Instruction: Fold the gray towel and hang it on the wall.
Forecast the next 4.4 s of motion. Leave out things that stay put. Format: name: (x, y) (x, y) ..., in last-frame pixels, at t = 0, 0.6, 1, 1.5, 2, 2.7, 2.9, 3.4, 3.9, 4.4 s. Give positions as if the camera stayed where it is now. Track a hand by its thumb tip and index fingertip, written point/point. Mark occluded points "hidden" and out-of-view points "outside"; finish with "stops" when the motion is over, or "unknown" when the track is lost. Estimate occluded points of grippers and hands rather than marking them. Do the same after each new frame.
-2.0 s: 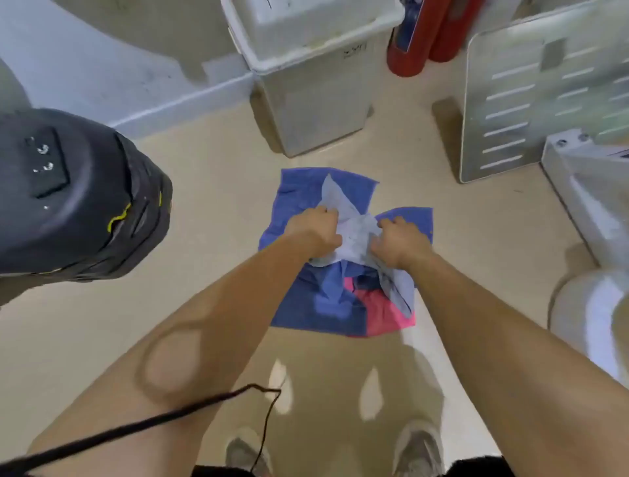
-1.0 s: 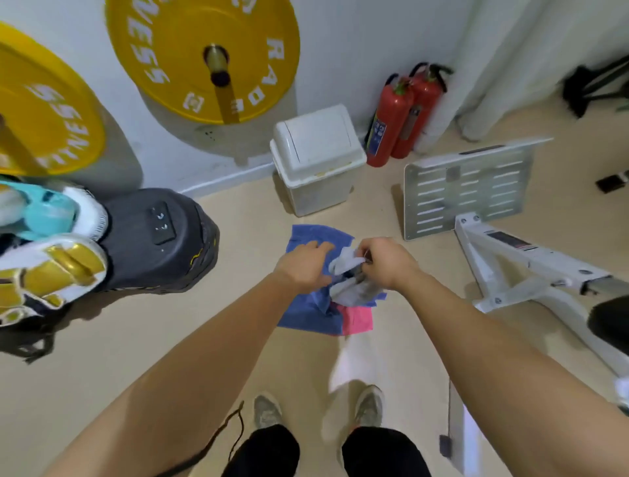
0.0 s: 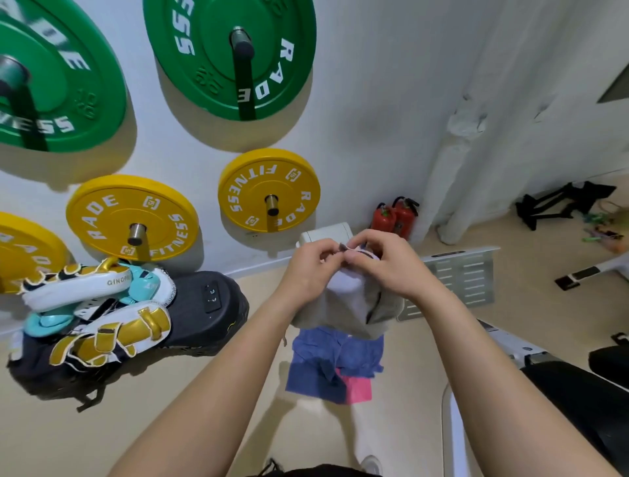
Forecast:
gray towel: (346, 300) (355, 260) (330, 312) (356, 288) (349, 302) (331, 352) (341, 350) (325, 368) (332, 326) (331, 301)
left hand: (347, 254)/(346, 262) (298, 281)/(302, 290) (318, 270)/(323, 274) (294, 316)/(297, 321) (266, 292)/(271, 294) (318, 325)/(330, 316) (331, 327)/(331, 318) (333, 318)/(329, 318) (314, 313)/(315, 312) (255, 340)/(260, 343)
right hand: (344, 250)/(347, 253) (430, 128)/(422, 137) (324, 287)/(325, 291) (369, 231)/(366, 237) (399, 253)/(396, 253) (346, 317)/(345, 310) (340, 319)/(340, 312) (337, 326)/(334, 314) (327, 281)/(320, 279) (361, 234)/(357, 234)

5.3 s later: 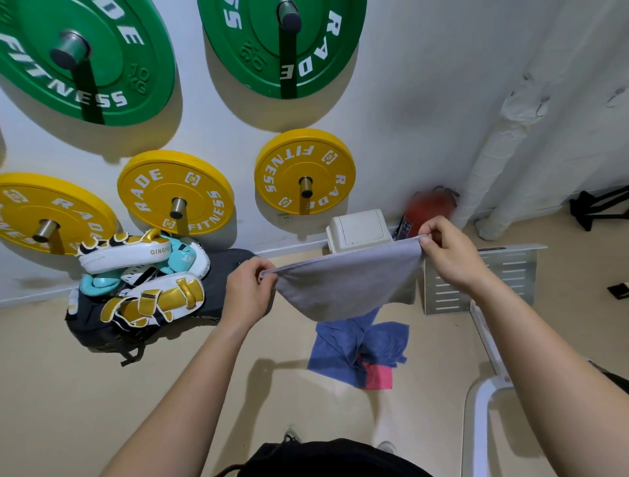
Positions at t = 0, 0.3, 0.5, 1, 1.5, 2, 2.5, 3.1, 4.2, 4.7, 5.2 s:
gray towel: (352, 280) (354, 277) (357, 289) (348, 327) (358, 289) (334, 320) (348, 309) (328, 282) (350, 281) (340, 240) (367, 261)
left hand: (273, 274)/(276, 274) (284, 252)/(282, 253) (290, 262)/(287, 264) (350, 296)/(349, 296) (345, 300)/(353, 287) (321, 300)/(336, 291) (305, 301)/(316, 293) (302, 270)/(312, 266) (333, 241)/(331, 234) (324, 197)/(322, 196) (344, 246)/(332, 196)
right hand: (425, 236)/(422, 237) (433, 249)/(431, 248) (427, 263)/(428, 261) (361, 296)/(360, 299) (353, 299)/(346, 291) (362, 304)/(367, 289) (368, 287)/(363, 286) (361, 296)/(362, 280) (361, 236)/(365, 250) (363, 249)/(367, 250) (362, 235)/(361, 241)

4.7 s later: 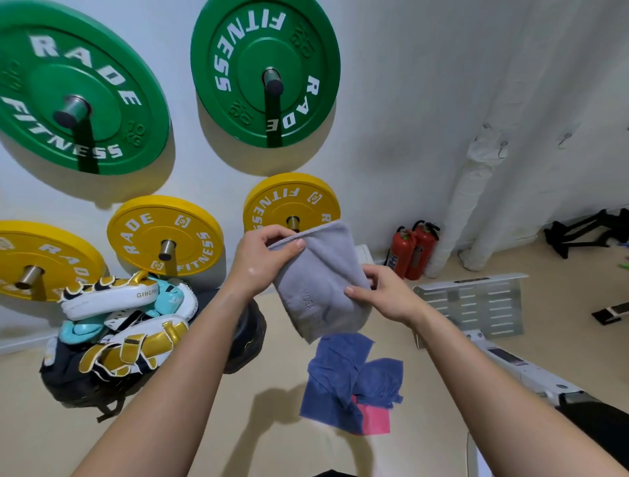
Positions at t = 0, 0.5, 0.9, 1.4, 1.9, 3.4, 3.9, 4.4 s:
gray towel: (320, 280) (347, 300) (340, 300) (336, 301) (340, 321) (327, 331) (342, 334) (421, 310)
left hand: (303, 241)/(301, 240) (324, 285)/(312, 239) (313, 266)/(312, 265) (291, 267)/(285, 270) (316, 303)/(315, 309) (305, 314)/(319, 310) (303, 315)/(314, 308) (410, 293)/(401, 287)
right hand: (343, 288)/(347, 288) (341, 275)/(340, 281) (363, 301)/(372, 297) (396, 300)/(396, 303) (367, 318)/(374, 326) (350, 347)/(349, 334) (363, 325)/(361, 306) (444, 288)/(445, 282)

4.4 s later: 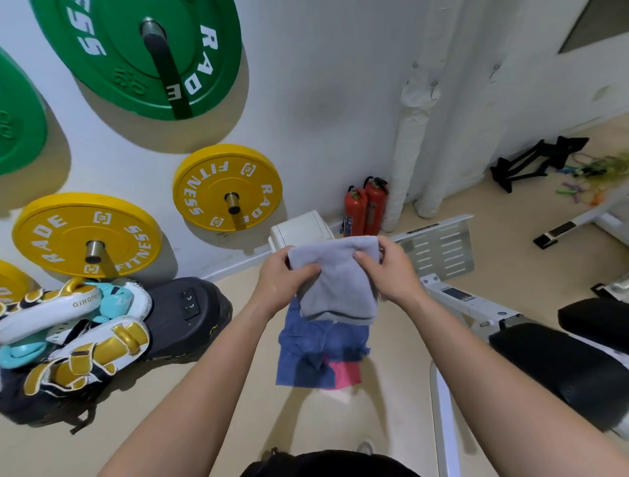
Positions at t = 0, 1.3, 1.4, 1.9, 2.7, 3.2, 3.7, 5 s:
gray towel: (335, 278) outside outside outside outside outside outside outside
left hand: (321, 263)/(312, 259) outside outside outside outside outside outside outside
right hand: (356, 252)/(359, 244) outside outside outside outside outside outside outside

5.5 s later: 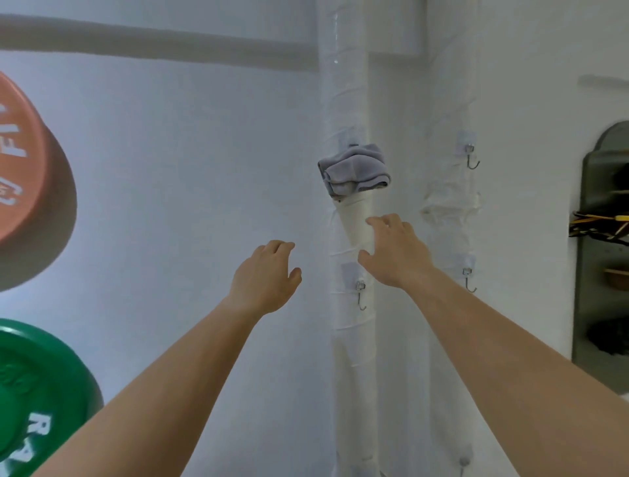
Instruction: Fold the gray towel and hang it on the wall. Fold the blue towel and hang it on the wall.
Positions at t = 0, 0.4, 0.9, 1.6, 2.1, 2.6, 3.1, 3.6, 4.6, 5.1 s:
left hand: (298, 264)/(291, 237) (203, 301)/(207, 264) outside outside outside outside outside unknown
right hand: (362, 249)/(370, 218) (264, 293)/(280, 248) outside outside outside outside outside unknown

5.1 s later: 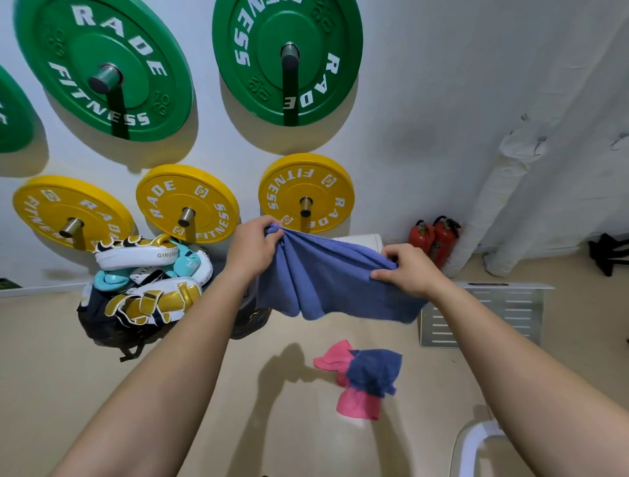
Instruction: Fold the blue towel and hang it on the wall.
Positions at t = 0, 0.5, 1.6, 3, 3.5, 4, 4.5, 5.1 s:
blue towel: (334, 277) (336, 279) (338, 307) (348, 333) (324, 340) (335, 336) (333, 334) (338, 315)
left hand: (279, 230)/(282, 233) (275, 240)/(277, 242) (335, 275)/(328, 273) (333, 286)/(343, 289) (321, 275)/(331, 283) (321, 274)/(330, 282) (319, 276)/(329, 282) (281, 262)/(291, 265)
right hand: (371, 273)/(383, 274) (377, 268)/(402, 271) (348, 291)/(350, 286) (336, 302)/(355, 302) (349, 321)/(353, 326) (338, 308)/(344, 306) (358, 316)/(352, 311) (407, 316)/(401, 308)

